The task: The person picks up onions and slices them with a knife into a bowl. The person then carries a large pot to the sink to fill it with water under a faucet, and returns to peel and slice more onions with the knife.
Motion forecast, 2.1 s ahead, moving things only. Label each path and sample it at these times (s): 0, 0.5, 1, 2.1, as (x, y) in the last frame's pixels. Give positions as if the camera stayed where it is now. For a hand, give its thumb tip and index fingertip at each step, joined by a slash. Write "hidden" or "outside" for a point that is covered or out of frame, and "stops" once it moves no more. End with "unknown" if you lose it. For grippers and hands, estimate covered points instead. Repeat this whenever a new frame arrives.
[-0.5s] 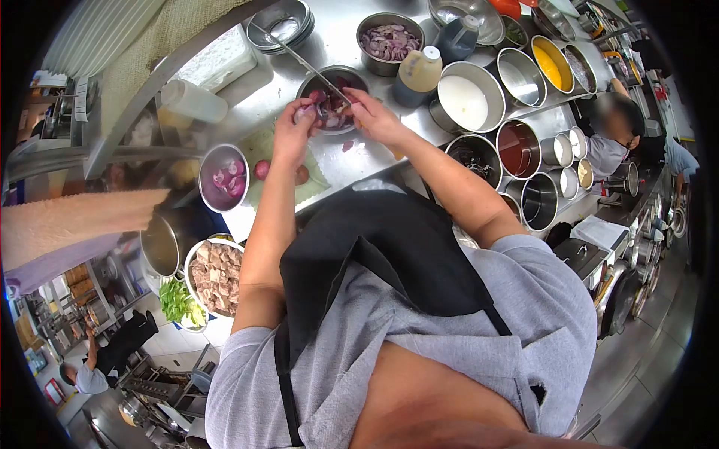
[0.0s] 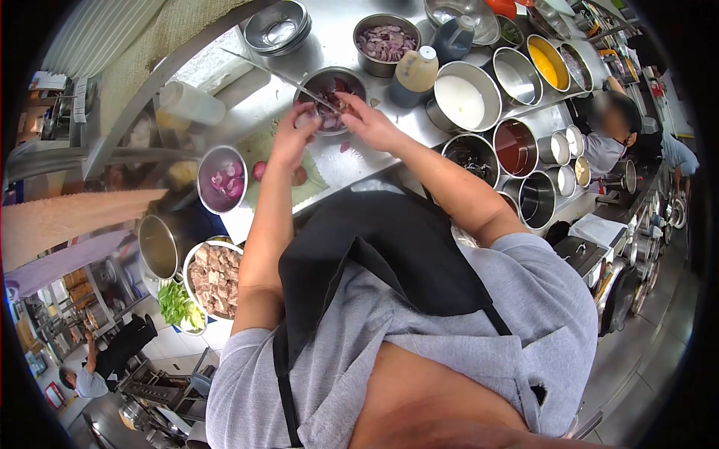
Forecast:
large kitchen knife: (292, 83) (275, 112) (309, 63) (315, 77)
red onion: (306, 119) (300, 121) (313, 122) (224, 184)
left hand: (317, 117)/(315, 109) (321, 127)/(305, 106) (320, 135)/(313, 104) (213, 180)/(215, 175)
right hand: (344, 118)/(341, 96) (331, 135)/(326, 108) (346, 96)/(338, 86) (351, 109)/(345, 98)

